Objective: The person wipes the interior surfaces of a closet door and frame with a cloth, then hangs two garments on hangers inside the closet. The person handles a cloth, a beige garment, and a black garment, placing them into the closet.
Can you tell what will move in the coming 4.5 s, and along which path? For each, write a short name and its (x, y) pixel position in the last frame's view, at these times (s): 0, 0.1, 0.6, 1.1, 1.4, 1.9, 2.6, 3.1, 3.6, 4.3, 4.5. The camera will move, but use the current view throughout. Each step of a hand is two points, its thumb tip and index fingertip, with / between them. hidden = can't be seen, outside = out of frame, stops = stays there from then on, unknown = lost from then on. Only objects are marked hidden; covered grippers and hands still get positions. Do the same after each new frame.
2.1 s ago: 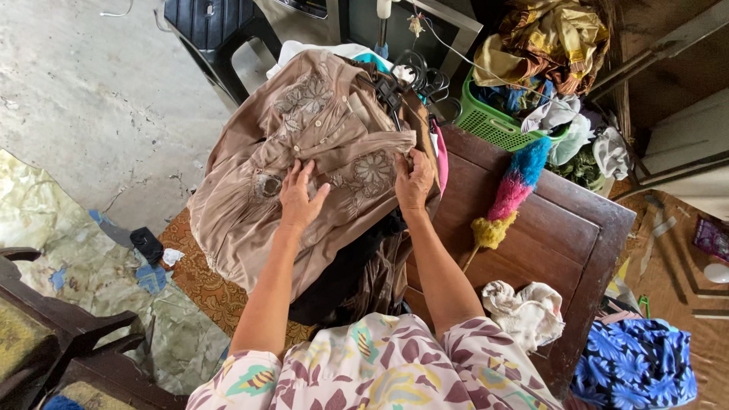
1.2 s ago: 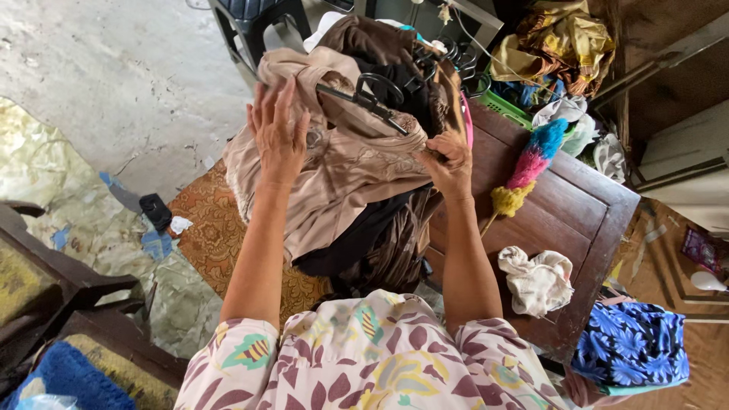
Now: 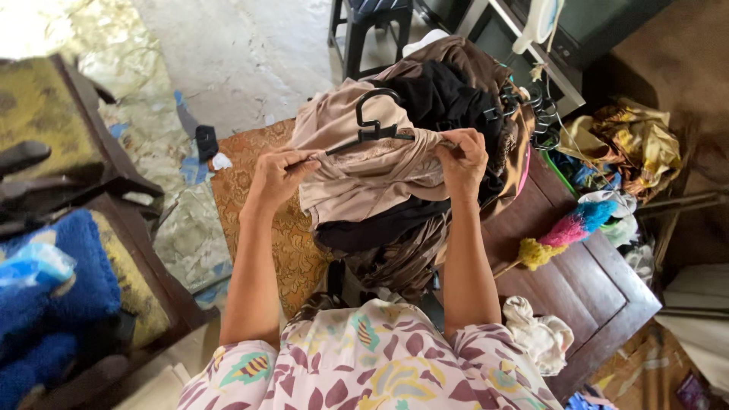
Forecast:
beige embroidered dress on hanger: (364, 165) (364, 163) (344, 186) (316, 228) (254, 282) (220, 339) (184, 351) (152, 397) (162, 399) outside outside
left hand: (316, 161)/(315, 151) (314, 165)/(314, 151) (305, 224)/(298, 219) (263, 259)/(258, 249) (200, 301)/(191, 293) (160, 347)/(151, 337) (128, 383)/(116, 377) outside outside outside outside
right hand: (433, 145)/(441, 133) (430, 147)/(434, 136) (390, 172)/(398, 158) (352, 196)/(354, 177) (312, 204)/(313, 202) (245, 253)/(243, 251) (212, 280)/(221, 262) (168, 313)/(168, 299) (145, 322)/(144, 307) (129, 348)/(89, 338) (122, 396)/(74, 392)

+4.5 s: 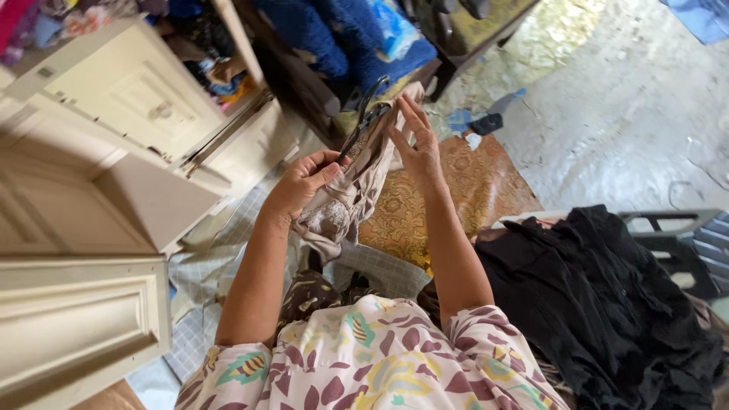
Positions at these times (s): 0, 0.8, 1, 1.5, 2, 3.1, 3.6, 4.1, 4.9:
beige embroidered dress on hanger: (355, 184) (188, 227) (151, 249) (102, 245) (68, 218) outside outside outside outside
left hand: (338, 166)/(347, 160) (185, 192)/(181, 185) (146, 195)/(144, 187) (95, 198)/(98, 196) (48, 180)/(54, 169) outside outside outside outside
right hand: (389, 130)/(399, 98) (213, 200)/(216, 191) (174, 232)/(177, 221) (157, 227)/(161, 221) (102, 179)/(113, 181) outside outside outside (4, 97)/(31, 102)

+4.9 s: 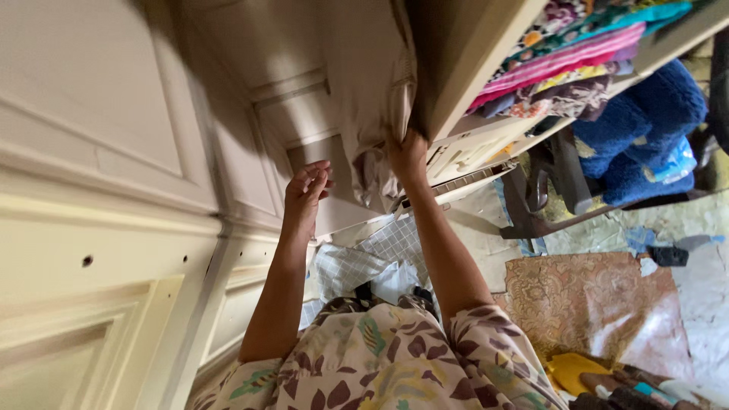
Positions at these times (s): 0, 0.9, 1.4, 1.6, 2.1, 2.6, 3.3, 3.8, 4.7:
beige embroidered dress on hanger: (370, 97) (414, 167) (414, 167) (414, 167) (414, 167) (414, 167) hidden hidden hidden
left hand: (324, 173)/(326, 165) (464, 221)/(465, 211) (562, 299)/(564, 291) (592, 320)/(595, 314) (655, 342)/(657, 339) (674, 368)/(675, 370) outside outside outside
right hand: (386, 128)/(394, 135) (525, 245)/(527, 242) (632, 349)/(632, 346) (668, 383)/(667, 380) outside outside outside outside outside

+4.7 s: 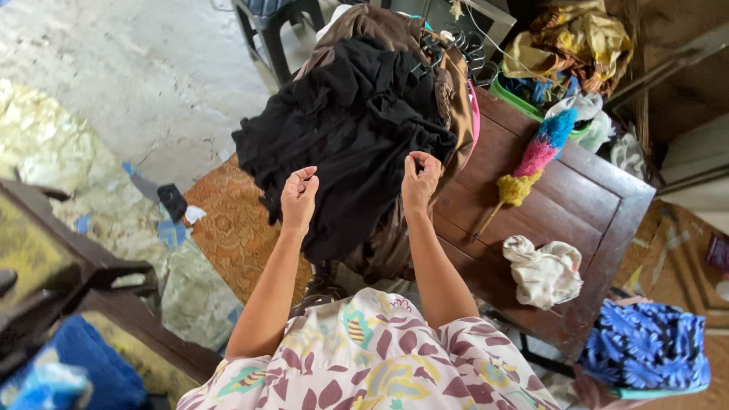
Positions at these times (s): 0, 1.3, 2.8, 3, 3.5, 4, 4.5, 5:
black collared garment on hanger: (347, 137) (356, 141) (350, 137) (352, 142) (357, 139) (350, 143) (344, 138) (353, 115)
left hand: (316, 176)/(315, 169) (341, 138)/(339, 122) (321, 103)/(319, 77) (316, 129)/(320, 122) (350, 75)/(344, 60) (354, 67)/(354, 51) (336, 63)/(331, 60) (314, 73)/(324, 63)
right hand: (410, 156)/(413, 155) (390, 156)/(402, 146) (443, 169)/(446, 168) (433, 152)/(443, 149) (414, 119)/(432, 110) (414, 123)/(422, 117) (416, 118)/(424, 116) (448, 109)/(453, 115)

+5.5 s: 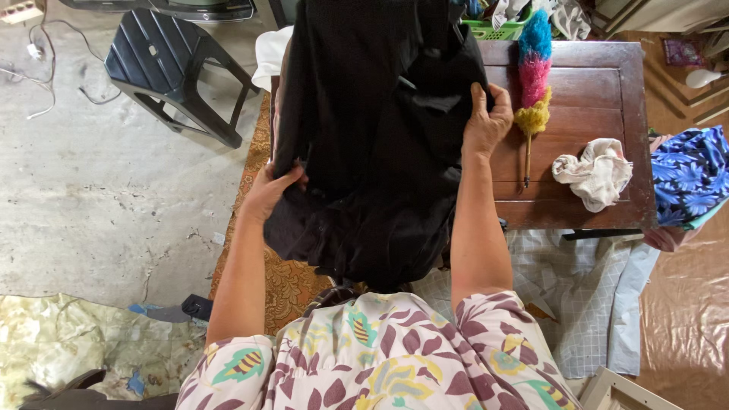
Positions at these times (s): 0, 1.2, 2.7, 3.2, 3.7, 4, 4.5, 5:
black collared garment on hanger: (370, 137) (380, 171) (392, 163) (390, 156) (379, 180) (375, 183) (370, 207) (370, 211)
left hand: (302, 173)/(301, 166) (313, 181)/(300, 182) (352, 99)/(345, 99) (330, 93)/(327, 96) (315, 127)/(311, 114) (328, 137)/(325, 124) (321, 157)/(319, 142) (320, 172)/(312, 152)
right hand: (474, 87)/(479, 87) (460, 140)/(480, 127) (428, 95)/(433, 85) (442, 76)/(446, 71) (426, 110)/(433, 98) (433, 107)/(439, 97) (409, 152)/(424, 128) (421, 159)/(428, 150)

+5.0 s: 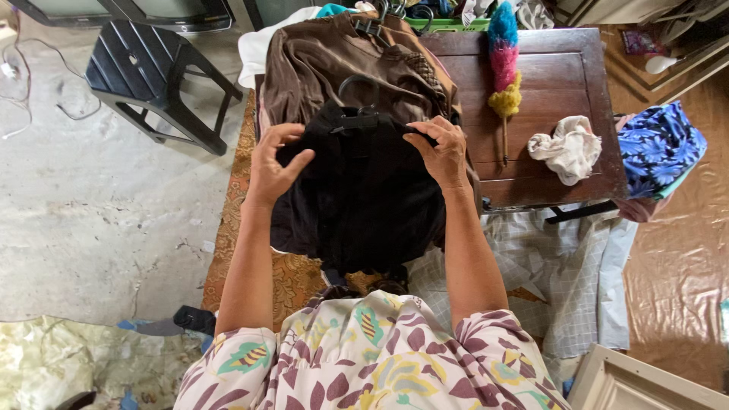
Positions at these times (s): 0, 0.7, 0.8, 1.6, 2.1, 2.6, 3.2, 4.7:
black collared garment on hanger: (359, 188) (414, 194) (417, 192) (479, 197) (511, 245) (565, 284) (706, 349) outside
left hand: (309, 152)/(299, 133) (387, 144)/(383, 135) (396, 141)/(391, 137) (454, 136)/(447, 136) (523, 173)/(526, 175) (595, 205)/(593, 207) (701, 257)/(699, 259) outside
right hand: (404, 135)/(410, 126) (482, 138)/(490, 128) (489, 138)/(496, 128) (601, 211)/(602, 223) (625, 310)/(621, 319) (663, 357)/(658, 366) outside outside

